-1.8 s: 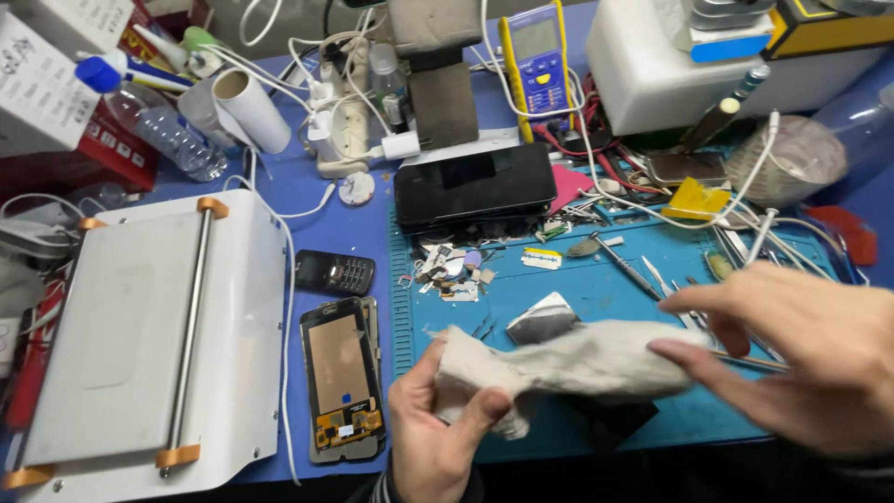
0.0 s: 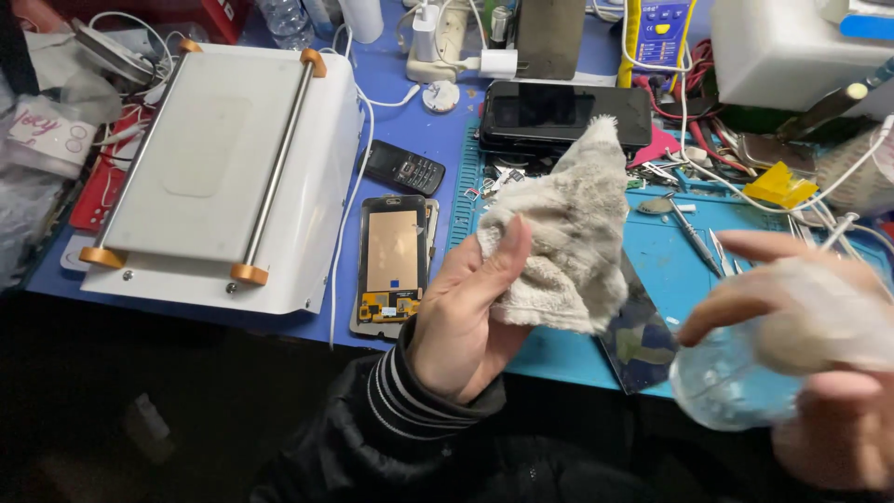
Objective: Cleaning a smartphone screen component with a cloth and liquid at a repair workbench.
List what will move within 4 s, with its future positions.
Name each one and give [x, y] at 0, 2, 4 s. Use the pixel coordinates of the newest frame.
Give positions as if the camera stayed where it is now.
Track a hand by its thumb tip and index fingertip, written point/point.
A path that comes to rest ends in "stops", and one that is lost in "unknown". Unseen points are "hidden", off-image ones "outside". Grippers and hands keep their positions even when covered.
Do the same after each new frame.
grey-white cleaning cloth: [562, 238] [634, 263] [863, 473]
clear plastic bottle of cleaning liquid: [761, 356] outside hidden
left hand: [519, 234]/[563, 221] [580, 262]/[621, 268] [659, 329]/[678, 309]
right hand: [825, 360]/[710, 329] outside [854, 386]/[853, 348]

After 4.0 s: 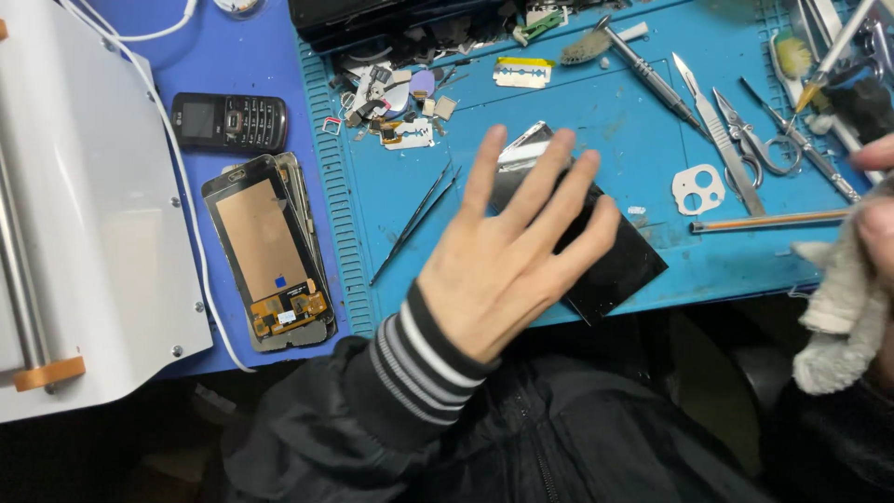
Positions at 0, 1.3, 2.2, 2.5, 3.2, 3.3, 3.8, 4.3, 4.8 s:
grey-white cleaning cloth: [847, 300] [761, 247] [727, 261] [722, 256] [642, 295] [606, 277] [574, 276] [659, 272] [701, 276]
black smartphone screen panel: [584, 231] [601, 251] [581, 258] [587, 237] [599, 204] [604, 199] [582, 216] [585, 192] [553, 211]
left hand: [580, 225]/[598, 196] [554, 166]/[614, 146] [580, 276]/[586, 238] [585, 252]/[553, 252] [556, 244]/[568, 190] [552, 254]/[573, 206] [534, 265]/[558, 216] [534, 226]/[553, 202] [594, 253]/[574, 261]
right hand: [850, 198]/[855, 150] [720, 214]/[720, 187] [688, 224]/[688, 200] [687, 226]/[685, 203] [610, 321]/[604, 289] [586, 308]/[571, 267] [586, 290]/[570, 257] [624, 265]/[638, 214] [668, 276]/[660, 241]

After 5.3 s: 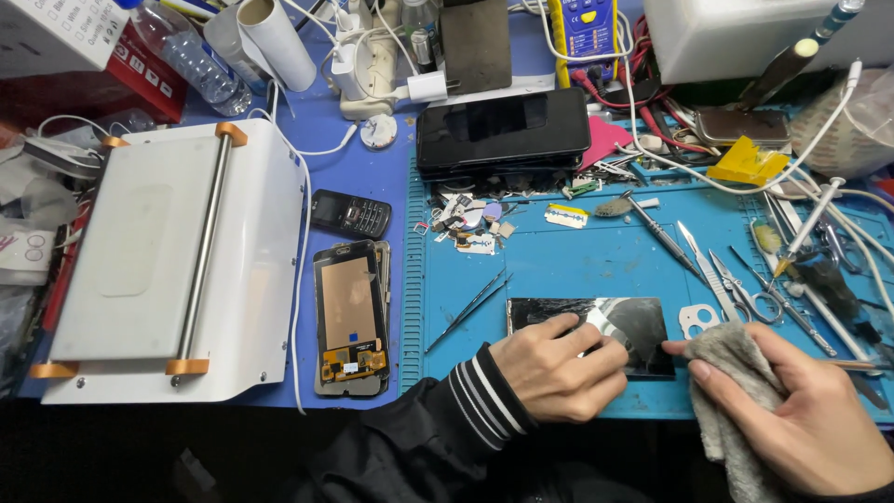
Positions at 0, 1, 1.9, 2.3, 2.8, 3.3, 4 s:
grey-white cleaning cloth: [732, 398] [708, 383] [703, 376] [689, 386] [676, 366] [674, 372] [676, 379]
black smartphone screen panel: [590, 335] [594, 346] [577, 352] stops
left hand: [609, 361]/[601, 366] [619, 373]/[605, 379] [613, 401]/[626, 370] [617, 390]/[619, 370] [619, 379]/[611, 375] [622, 377]/[615, 375] [625, 385]/[623, 376]
right hand: [702, 383]/[699, 359] [682, 361]/[697, 344] [677, 360]/[692, 346] [692, 404]/[669, 374] [708, 396]/[667, 361] [703, 409]/[663, 373] [688, 408]/[666, 393]

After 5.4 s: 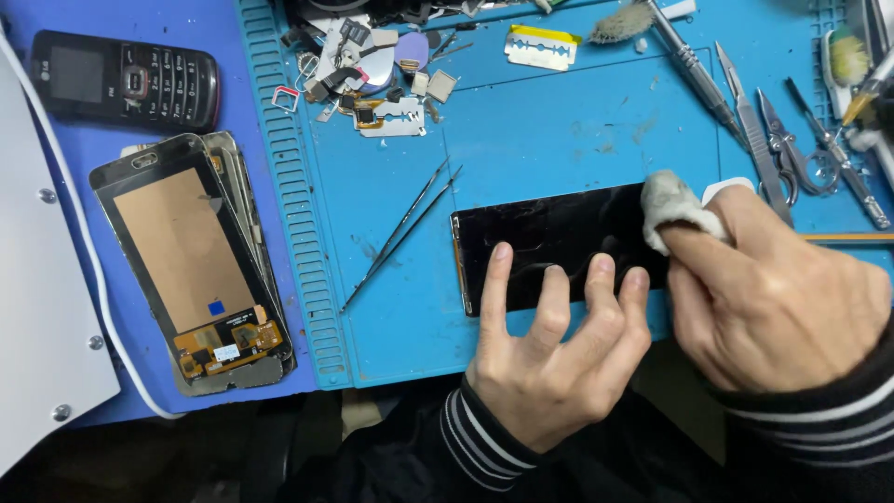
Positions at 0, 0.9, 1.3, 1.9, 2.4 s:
grey-white cleaning cloth: [676, 210] [695, 237] [652, 238] [650, 285] [630, 257]
thin orange pencil-like stick: [847, 238] [847, 238] [824, 213] stops
left hand: [627, 285]/[633, 273] [627, 292]/[634, 281] [610, 299]/[604, 305] [591, 318]/[595, 306] [578, 310]/[584, 312]
right hand: [698, 247]/[671, 216] [719, 269]/[687, 253] [669, 281]/[671, 259] [678, 324]/[663, 293] [655, 294]/[643, 277]

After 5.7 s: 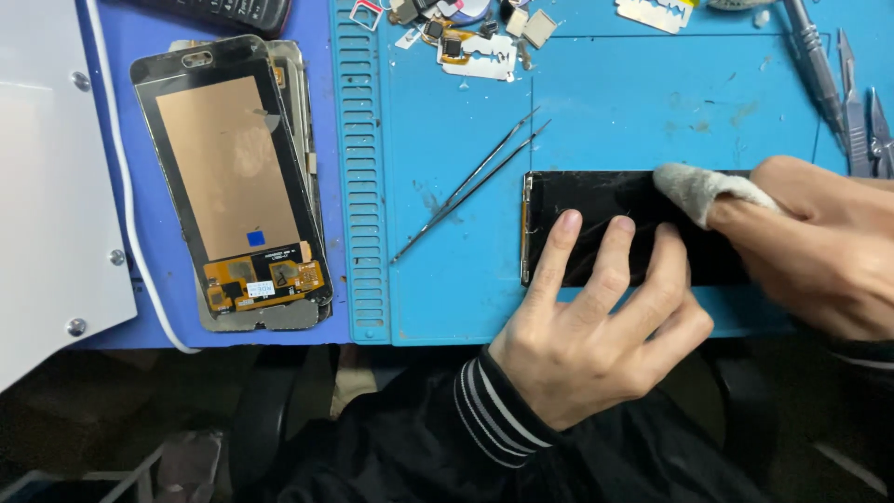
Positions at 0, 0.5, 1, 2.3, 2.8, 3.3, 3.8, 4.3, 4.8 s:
grey-white cleaning cloth: [705, 191] [702, 185] [706, 185] [719, 184] [721, 186] [720, 187] [705, 194] [659, 188] [621, 210]
left hand: [677, 274]/[662, 284] [679, 274]/[663, 283] [675, 275]/[659, 285] [671, 272]/[655, 282] [671, 272]/[657, 284] [670, 276]/[655, 283] [674, 277]/[657, 282] [667, 283]/[661, 274] [604, 332]/[614, 297]
right hand: [735, 231]/[733, 253] [711, 246]/[686, 226] [731, 229]/[747, 265] [738, 241]/[714, 243] [739, 227]/[710, 227] [734, 223]/[743, 245] [736, 256]/[708, 235] [707, 227]/[678, 207] [672, 229]/[644, 220]

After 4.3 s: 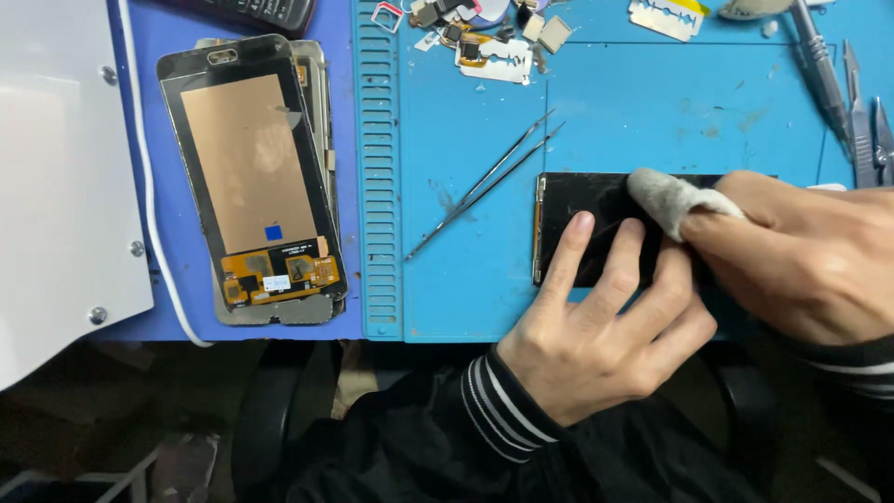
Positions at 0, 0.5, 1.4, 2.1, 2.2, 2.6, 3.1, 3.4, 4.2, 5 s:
grey-white cleaning cloth: [675, 201] [641, 220] [656, 217] [631, 228] [594, 201] [606, 236] [593, 233] [589, 232] [576, 232] [599, 270]
left hand: [688, 287]/[682, 278] [627, 331]/[638, 298] [651, 321]/[649, 286] [643, 305]/[643, 285] [643, 304]/[641, 287] [648, 307]/[644, 292] [637, 310]/[640, 307] [630, 310]/[628, 315] [627, 319]/[624, 327] [593, 344]/[581, 317]
right hand: [720, 239]/[692, 220] [689, 239]/[662, 229] [666, 237]/[638, 218] [660, 241]/[638, 231] [638, 219]/[623, 214] [639, 256]/[629, 244] [625, 249]/[619, 241] [622, 246]/[610, 237] [614, 258]/[605, 250] [642, 295]/[616, 276]

